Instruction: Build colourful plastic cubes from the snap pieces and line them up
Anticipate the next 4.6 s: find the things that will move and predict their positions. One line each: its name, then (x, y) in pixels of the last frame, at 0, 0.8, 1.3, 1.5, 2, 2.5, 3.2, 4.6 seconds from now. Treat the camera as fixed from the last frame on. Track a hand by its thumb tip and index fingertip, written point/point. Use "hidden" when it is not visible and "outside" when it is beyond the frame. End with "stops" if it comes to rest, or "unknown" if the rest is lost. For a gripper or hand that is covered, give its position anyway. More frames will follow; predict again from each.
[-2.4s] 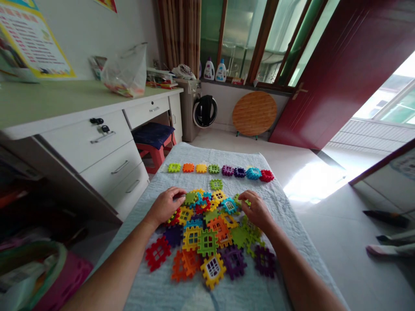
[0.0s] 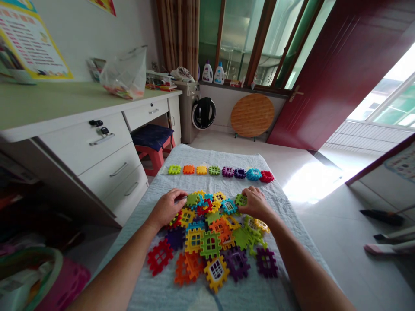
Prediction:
green lattice snap tile: (241, 200) (213, 168) stops
solid green snap tile: (193, 200) (193, 200) (193, 200) (193, 200) (193, 200) (193, 200) hidden (202, 208)
red window snap tile: (204, 207) (204, 207) (204, 207) (204, 207) (204, 207) (212, 207) (227, 204) (230, 203)
left hand: (186, 199)/(188, 197) (185, 199)/(189, 196) (185, 199)/(189, 196) (185, 199)/(189, 196) (183, 193)/(187, 194) (193, 204)/(193, 195) (188, 199)/(194, 197) (210, 218)/(210, 198)
right hand: (238, 207)/(242, 197) (215, 174)/(214, 165) (216, 175)/(214, 167) (215, 176)/(213, 166) (211, 175)/(210, 160) (214, 206)/(211, 198) (223, 208)/(218, 209) (228, 204)/(219, 197)

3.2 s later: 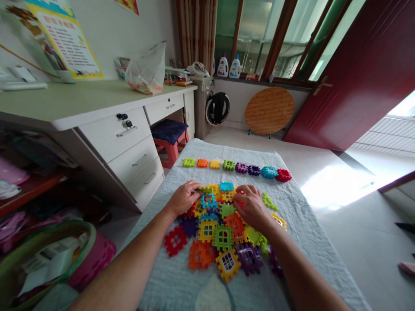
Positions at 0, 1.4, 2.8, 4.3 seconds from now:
solid green snap tile: hidden (215, 200) (229, 164) (230, 163)
left hand: (202, 191)/(208, 190) (223, 211)/(223, 191) (229, 171)/(232, 160) (226, 184)/(231, 182)
right hand: (235, 203)/(231, 203) (241, 200)/(233, 191) (266, 193)/(261, 190) (267, 193)/(261, 190)

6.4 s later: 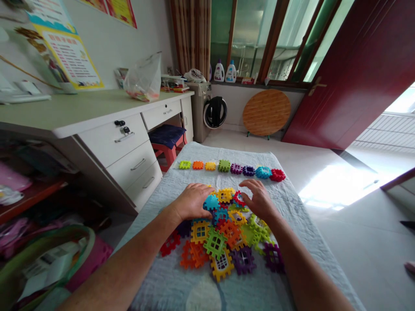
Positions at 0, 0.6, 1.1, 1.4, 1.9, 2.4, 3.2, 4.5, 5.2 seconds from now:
solid turquoise snap tile: (211, 202) (212, 198) (204, 201) (216, 191) (267, 167) (262, 170) stops
left hand: (213, 214)/(217, 191) (189, 183)/(191, 183) (190, 186)/(192, 185) (191, 186)/(192, 185) stops
right hand: (243, 193)/(239, 188) (213, 205)/(210, 188) (203, 209)/(205, 196) (216, 201)/(215, 187) (269, 174)/(265, 164) (265, 177)/(262, 167) (263, 176)/(262, 160) (248, 194)/(247, 186) (222, 209)/(221, 206)

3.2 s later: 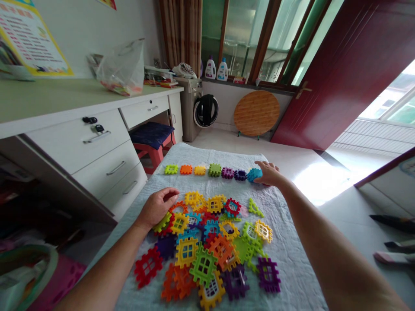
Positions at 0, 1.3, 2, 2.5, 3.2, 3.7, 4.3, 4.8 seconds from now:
red window snap tile: (233, 206) (233, 206) (233, 206) (233, 206) (243, 211) (242, 208) (243, 208) (273, 177)
right hand: (255, 180)/(254, 163) (241, 203)/(239, 193) (212, 220)/(212, 217) (250, 197)/(248, 194) (243, 217)/(240, 203) (240, 213)/(239, 198) (242, 214)/(239, 205) (272, 183)/(271, 173)

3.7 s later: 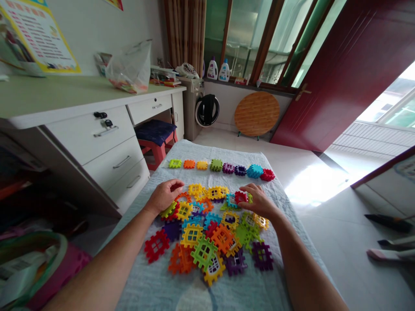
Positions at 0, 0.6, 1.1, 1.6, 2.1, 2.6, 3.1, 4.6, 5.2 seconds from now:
red window snap tile: (241, 197) (242, 198) (270, 171) stops
right hand: (239, 204)/(238, 191) (242, 205)/(238, 197) (270, 177)/(269, 168) (272, 176)/(267, 168) (269, 177)/(266, 166) (241, 202)/(236, 190) (224, 201)/(221, 190) stops

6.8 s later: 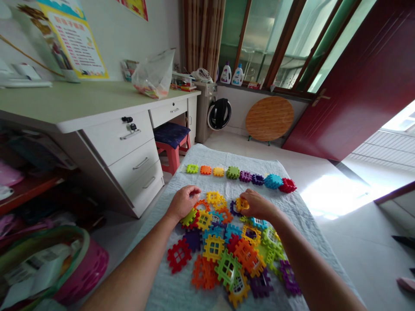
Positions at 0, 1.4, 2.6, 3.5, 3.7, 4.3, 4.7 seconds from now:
yellow window snap tile: (242, 205) (216, 171) stops
yellow lattice snap tile: (213, 198) (213, 198) (222, 190) (217, 193) (213, 194) (216, 190) (220, 202)
right hand: (243, 211)/(242, 206) (219, 177)/(217, 169) (224, 197)/(218, 185) (222, 193)/(221, 195) (220, 193)/(219, 195) (222, 194)/(220, 192) (224, 208)/(219, 195)

